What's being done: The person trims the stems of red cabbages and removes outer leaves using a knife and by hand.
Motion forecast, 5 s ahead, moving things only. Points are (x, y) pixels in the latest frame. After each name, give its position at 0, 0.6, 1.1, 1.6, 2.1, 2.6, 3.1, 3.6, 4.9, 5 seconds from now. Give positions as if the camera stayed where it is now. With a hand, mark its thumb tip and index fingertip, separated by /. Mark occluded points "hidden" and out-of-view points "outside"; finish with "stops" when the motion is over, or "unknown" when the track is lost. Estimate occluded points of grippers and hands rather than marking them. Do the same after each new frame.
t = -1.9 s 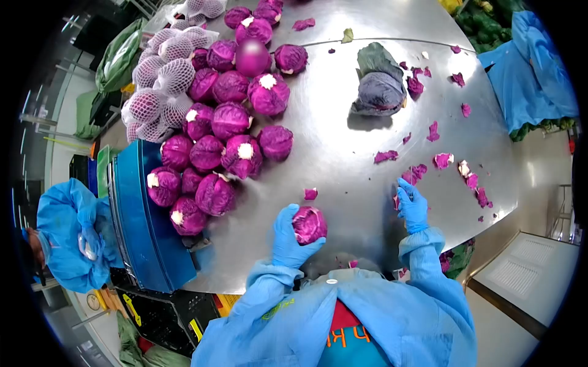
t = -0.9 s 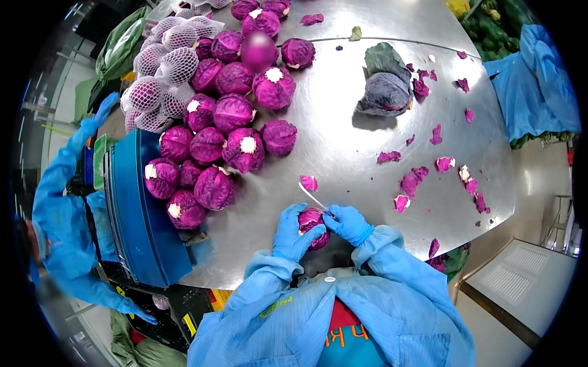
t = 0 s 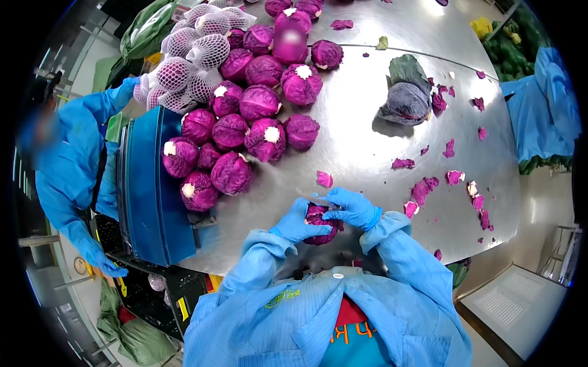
trimmed red cabbage: (319, 225) (323, 227) (335, 236) (336, 231) (340, 230) (344, 227) (329, 224) (311, 219) (337, 206) (342, 212)
curved knife: (329, 200) (385, 161) (339, 206) (415, 227) (347, 207) (355, 201) (363, 195) (372, 188) (403, 184) (389, 176)
left hand: (329, 234)/(328, 201) (330, 245)/(317, 209) (342, 253)/(327, 211) (342, 247)/(330, 210) (345, 245)/(335, 208) (342, 233)/(333, 206) (339, 236)/(325, 206) (309, 232)/(302, 198) (347, 234)/(327, 183) (349, 237)/(335, 190)
right hand: (327, 217)/(323, 203) (377, 167)/(391, 150) (335, 221)/(332, 218) (422, 207)/(419, 200) (342, 229)/(346, 216) (363, 225)/(363, 222) (378, 214)/(377, 206) (359, 210)/(357, 198) (394, 186)/(397, 171) (377, 193)/(378, 178)

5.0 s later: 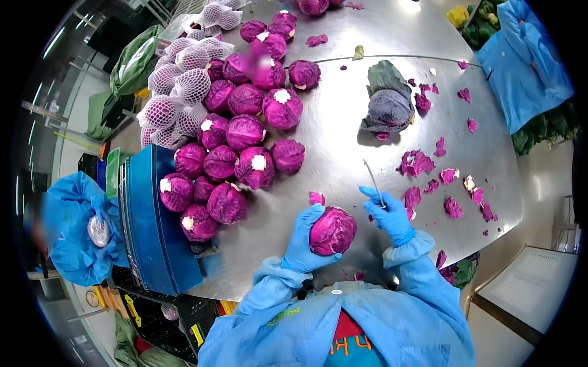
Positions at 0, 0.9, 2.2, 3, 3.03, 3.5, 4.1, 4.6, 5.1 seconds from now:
trimmed red cabbage: (332, 231) (342, 278) (336, 283) (337, 283) (336, 283) (333, 283) (345, 273) (293, 221) (278, 228)
curved knife: (377, 188) (351, 247) (339, 249) (343, 248) (343, 248) (338, 249) (366, 245) (370, 168) (389, 196)
left hand: (342, 254)/(322, 211) (335, 299)/(334, 260) (323, 282)/(318, 280) (325, 279)/(320, 278) (325, 279)/(320, 278) (313, 278)/(313, 286) (337, 267)/(338, 259) (258, 221)/(286, 202) (249, 230)/(276, 214)
right hand: (366, 207)/(366, 192) (348, 266)/(337, 258) (339, 277)/(328, 262) (340, 271)/(331, 261) (340, 271)/(331, 261) (335, 273)/(328, 261) (359, 256)/(350, 256) (356, 181)/(348, 173) (374, 195)/(373, 185)

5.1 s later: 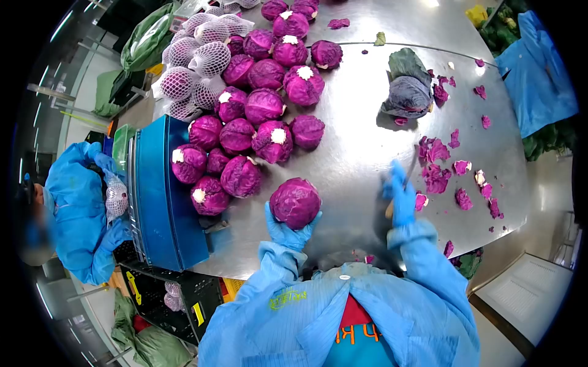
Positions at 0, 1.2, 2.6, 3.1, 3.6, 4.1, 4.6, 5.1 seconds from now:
trimmed red cabbage: (295, 203) (343, 217) (358, 205) (358, 208) (358, 206) (359, 207) (356, 214) (338, 197)
curved knife: (405, 179) (358, 220) (382, 183) (391, 186) (389, 182) (463, 159) (360, 187) (407, 164)
left hand: (265, 203)/(293, 189) (322, 201)/(346, 201) (368, 222)/(351, 194) (368, 219)/(361, 201) (366, 217)/(362, 198) (366, 220)/(360, 197) (353, 229)/(362, 198) (307, 197)/(342, 186)
right hand: (392, 177)/(390, 167) (362, 236)/(363, 223) (372, 214)/(382, 201) (377, 209)/(376, 204) (376, 201)/(375, 200) (445, 167)/(440, 160) (360, 200)/(353, 188) (393, 178)/(393, 169)

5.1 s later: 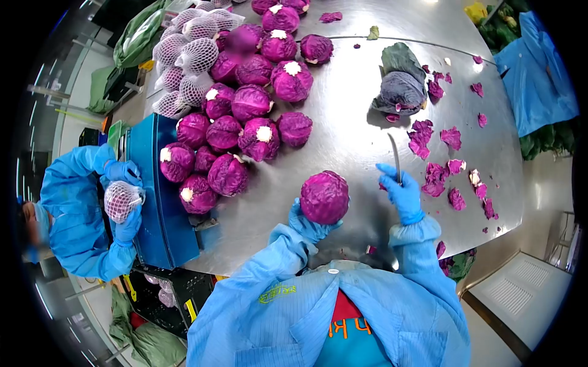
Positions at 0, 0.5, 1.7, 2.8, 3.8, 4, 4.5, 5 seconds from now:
trimmed red cabbage: (324, 197) (323, 198) (288, 192) (346, 217) (343, 210) (344, 209) (349, 204) (349, 206)
curved knife: (397, 163) (367, 196) (407, 184) (400, 210) (352, 218) (354, 214) (353, 197) (351, 192)
left hand: (292, 197)/(329, 185) (301, 208)/(321, 186) (260, 195)/(287, 179) (357, 235)/(336, 199) (355, 229)/(326, 192) (358, 227)/(330, 192) (361, 216)/(338, 193) (364, 220)/(336, 191)
right hand: (382, 178)/(382, 169) (344, 221)/(354, 184) (396, 193)/(395, 181) (394, 229)/(392, 214) (356, 228)/(364, 230) (358, 222)/(366, 222) (359, 206)/(367, 219) (362, 206)/(367, 185)

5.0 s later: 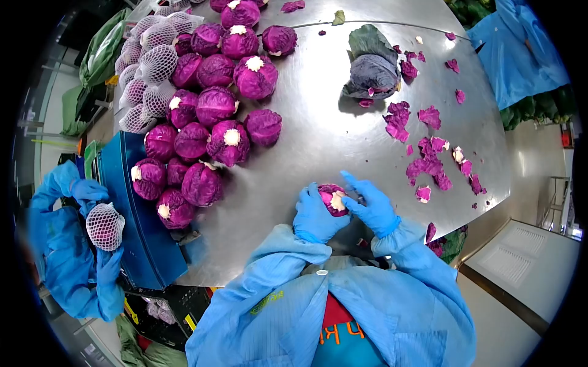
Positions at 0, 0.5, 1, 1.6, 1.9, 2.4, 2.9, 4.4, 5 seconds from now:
trimmed red cabbage: (330, 202) (332, 202) (323, 212) (309, 222) (309, 224) (304, 224) (302, 226) (308, 216) (308, 216)
left hand: (348, 215)/(315, 188) (340, 210)/(325, 189) (338, 221)/(326, 193) (320, 230)/(289, 200) (325, 237)/(301, 203) (319, 236)/(305, 203) (311, 231)/(290, 204) (316, 224)/(296, 203) (306, 224)/(298, 203)
right hand: (344, 201)/(346, 178) (335, 206)/(339, 198) (384, 179)/(387, 165) (325, 204)/(320, 201) (327, 204)/(321, 205) (319, 211)/(319, 198) (322, 210)/(318, 200) (328, 207)/(330, 202) (326, 209)/(323, 193)

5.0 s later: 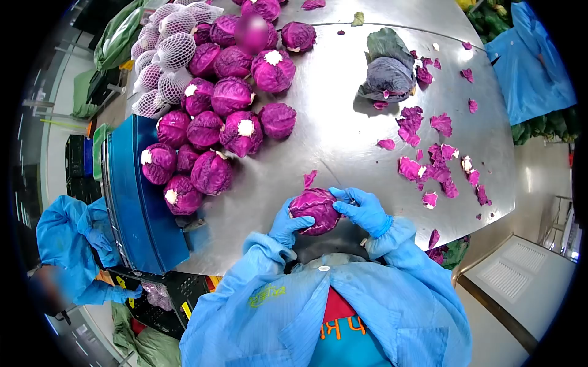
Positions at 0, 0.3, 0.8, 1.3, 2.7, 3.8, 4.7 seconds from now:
trimmed red cabbage: (315, 212) (317, 218) (323, 228) (327, 235) (326, 230) stops
curved knife: (342, 190) (344, 197) (348, 212) (331, 221) (331, 209) hidden (326, 205)
left hand: (313, 219)/(307, 198) (313, 230)/(315, 201) (320, 234)/(329, 210) (320, 242)/(335, 218) (332, 234)/(329, 218) (327, 236)/(320, 218) (333, 236)/(335, 218)
right hand: (334, 205)/(332, 190) (350, 197)/(350, 187) (332, 226)/(335, 208) (344, 222)/(341, 213) (341, 228)/(337, 208) (341, 211)/(339, 188) (337, 220)/(336, 207)

